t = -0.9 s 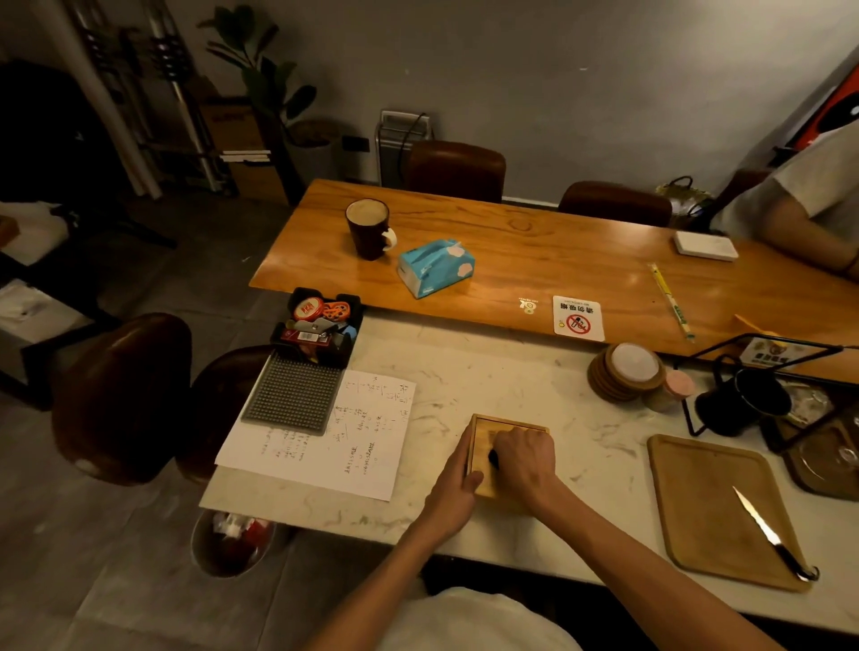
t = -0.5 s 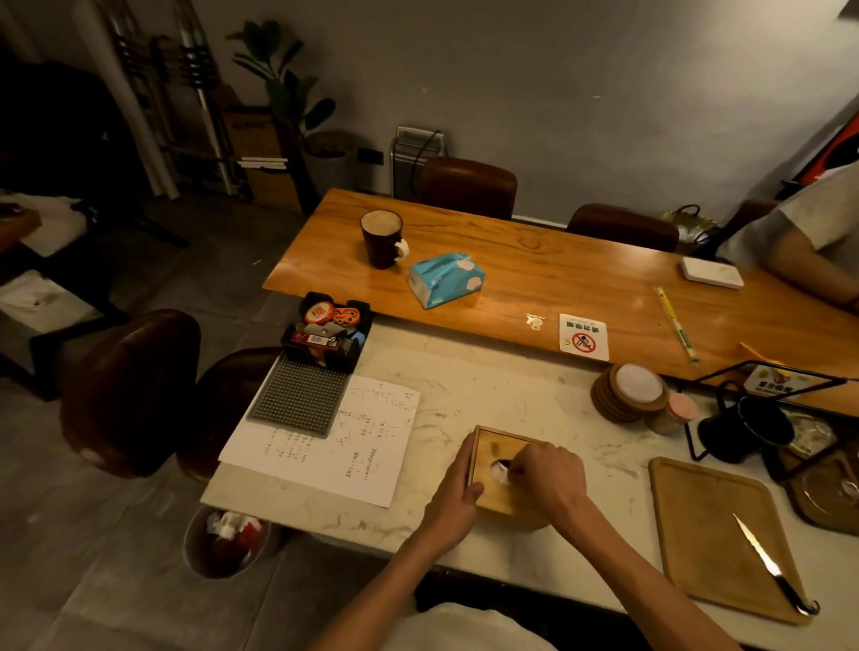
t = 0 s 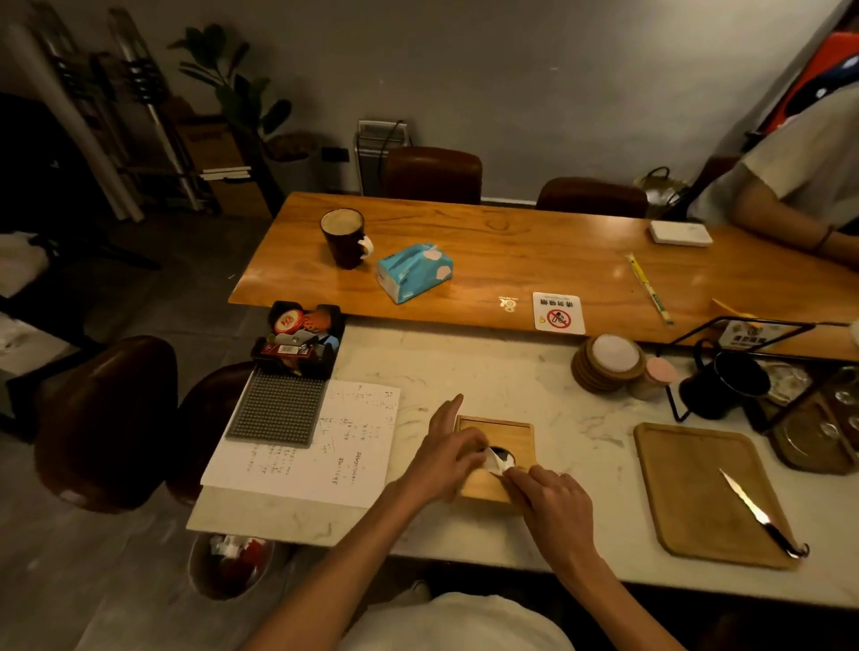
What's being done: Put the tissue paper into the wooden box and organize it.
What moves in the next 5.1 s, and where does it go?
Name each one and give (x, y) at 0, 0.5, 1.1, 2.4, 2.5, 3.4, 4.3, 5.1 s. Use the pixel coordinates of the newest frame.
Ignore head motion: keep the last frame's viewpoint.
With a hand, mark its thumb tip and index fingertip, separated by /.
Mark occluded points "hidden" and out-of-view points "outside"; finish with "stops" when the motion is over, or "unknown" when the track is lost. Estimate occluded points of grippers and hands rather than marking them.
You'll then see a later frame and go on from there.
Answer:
square wooden tissue box: (494, 460) (497, 466) (497, 466) (497, 466) (497, 466) (497, 466) (492, 445) (496, 351)
white tissue paper: (495, 462) (495, 451) (490, 449) (495, 448) (497, 448) (497, 448) (490, 429) (496, 338)
left hand: (481, 453)/(487, 445) (490, 434)/(491, 430) (479, 448)/(470, 450) (484, 437)/(479, 446) (483, 437)/(477, 445) (481, 439)/(479, 445) (455, 404)/(476, 414) (465, 318)/(484, 330)
right hand: (510, 482)/(510, 482) (503, 455)/(505, 451) (501, 444)/(502, 450) (513, 444)/(512, 453) (515, 445)/(514, 453) (519, 443)/(513, 453) (540, 415)/(527, 410) (536, 329)/(516, 327)

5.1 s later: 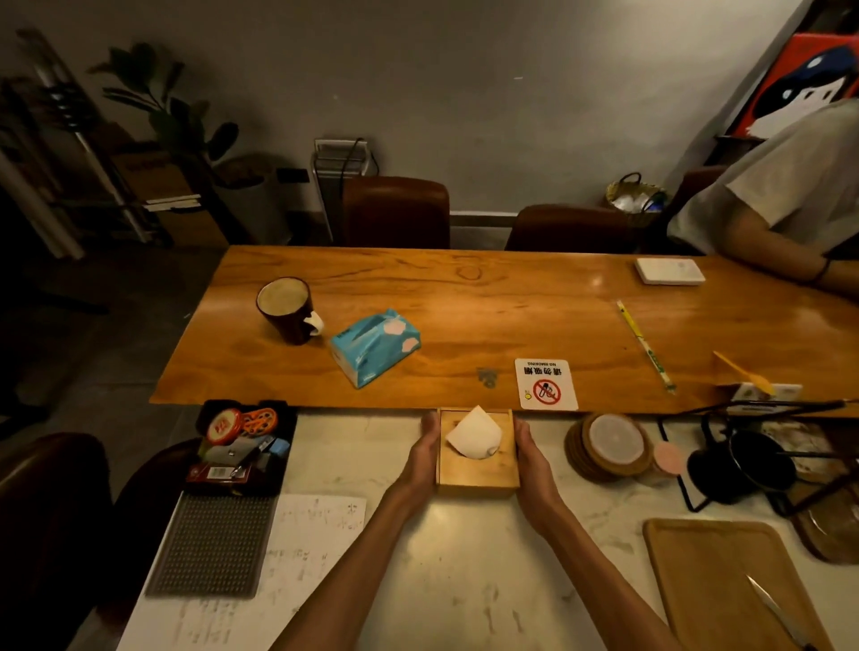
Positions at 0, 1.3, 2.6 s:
left hand: (436, 414)/(460, 420) (462, 426)/(462, 425) (474, 516)/(452, 455)
right hand: (521, 423)/(498, 416) (487, 429)/(488, 429) (487, 517)/(498, 461)

